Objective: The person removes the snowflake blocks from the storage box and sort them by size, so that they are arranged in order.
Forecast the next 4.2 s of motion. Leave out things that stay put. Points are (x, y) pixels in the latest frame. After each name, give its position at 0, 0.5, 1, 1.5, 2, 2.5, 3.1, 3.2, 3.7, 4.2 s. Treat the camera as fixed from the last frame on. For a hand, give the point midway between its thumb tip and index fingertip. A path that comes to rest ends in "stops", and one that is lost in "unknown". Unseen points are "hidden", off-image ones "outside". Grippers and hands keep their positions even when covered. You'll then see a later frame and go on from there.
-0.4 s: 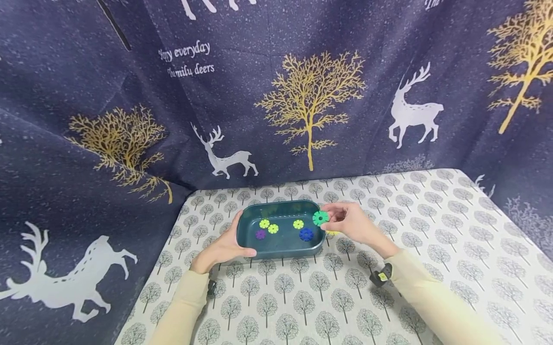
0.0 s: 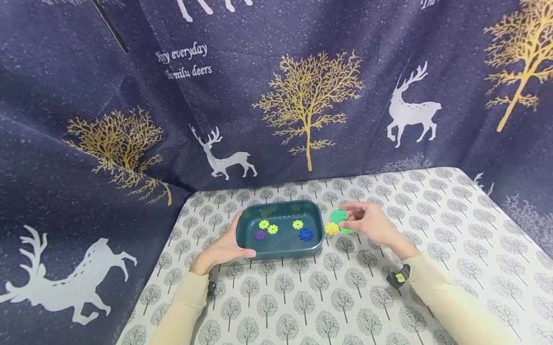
large dark green snowflake block: (339, 218) (366, 215) (376, 220) stops
right hand: (339, 218) (366, 216) (376, 221) (376, 223) (377, 225) (376, 220) (332, 220) (323, 222) (297, 230) (303, 237)

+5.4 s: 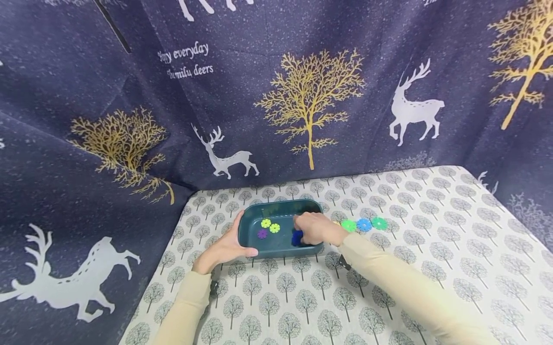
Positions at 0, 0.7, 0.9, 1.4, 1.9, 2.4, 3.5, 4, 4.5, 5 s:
large dark blue snowflake block: (297, 238) (295, 240) (295, 240) (295, 241) (292, 236) (292, 230) (311, 223) (330, 221) (361, 216) (391, 217)
right hand: (300, 239) (294, 244) (294, 245) (294, 244) (292, 239) (292, 234) (313, 226) (332, 225) (363, 219) (392, 217)

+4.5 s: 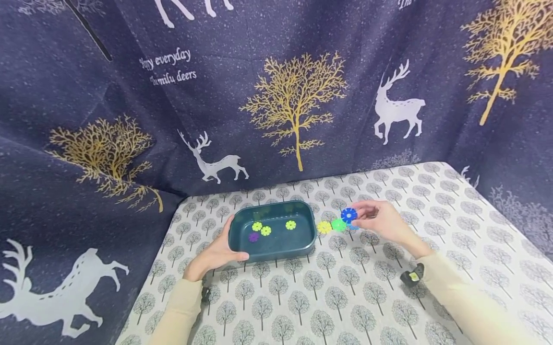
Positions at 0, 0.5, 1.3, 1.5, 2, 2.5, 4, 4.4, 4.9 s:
large dark blue snowflake block: (348, 215) (377, 214) (383, 216) stops
right hand: (351, 217) (379, 215) (386, 217) (385, 217) (385, 219) (385, 212) (289, 218) (289, 231) (290, 230)

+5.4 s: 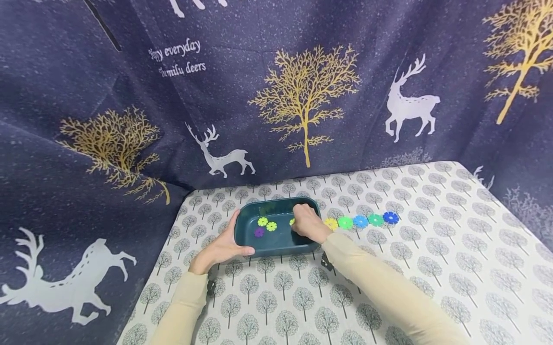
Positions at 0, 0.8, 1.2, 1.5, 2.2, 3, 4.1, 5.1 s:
small lime-yellow snowflake block: (292, 222) (289, 222) (289, 222) (290, 224) (288, 223) (291, 219) (333, 209) (391, 206)
right hand: (294, 226) (290, 216) (286, 223) (285, 226) (284, 227) (285, 223) (328, 212) (386, 206)

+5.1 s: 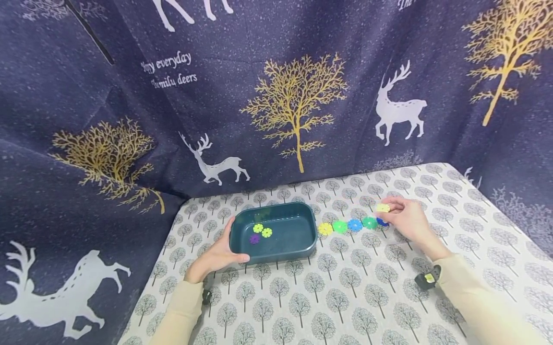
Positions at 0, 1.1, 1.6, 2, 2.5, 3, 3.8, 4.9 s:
small lime-yellow snowflake block: (383, 208) (397, 214) stops
right hand: (378, 208) (395, 217) (395, 218) (396, 214) (376, 204) (336, 207) (279, 220) (264, 234)

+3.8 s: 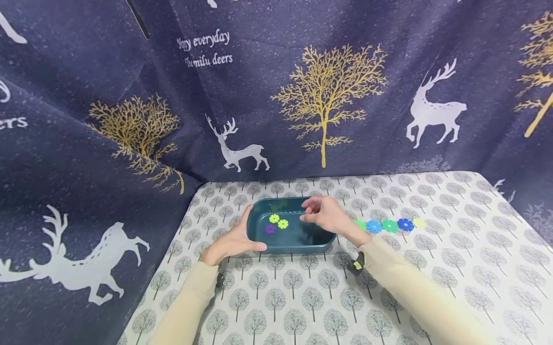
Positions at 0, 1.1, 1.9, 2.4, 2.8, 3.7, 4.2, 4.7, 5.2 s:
small lime-yellow snowflake block: (283, 223) (283, 223) (282, 227) (282, 226) (283, 226) (284, 227) (288, 225) (299, 225) (321, 220)
right hand: (300, 214) (281, 226) (283, 231) (281, 229) (279, 228) (282, 230) (286, 228) (297, 228) (319, 223)

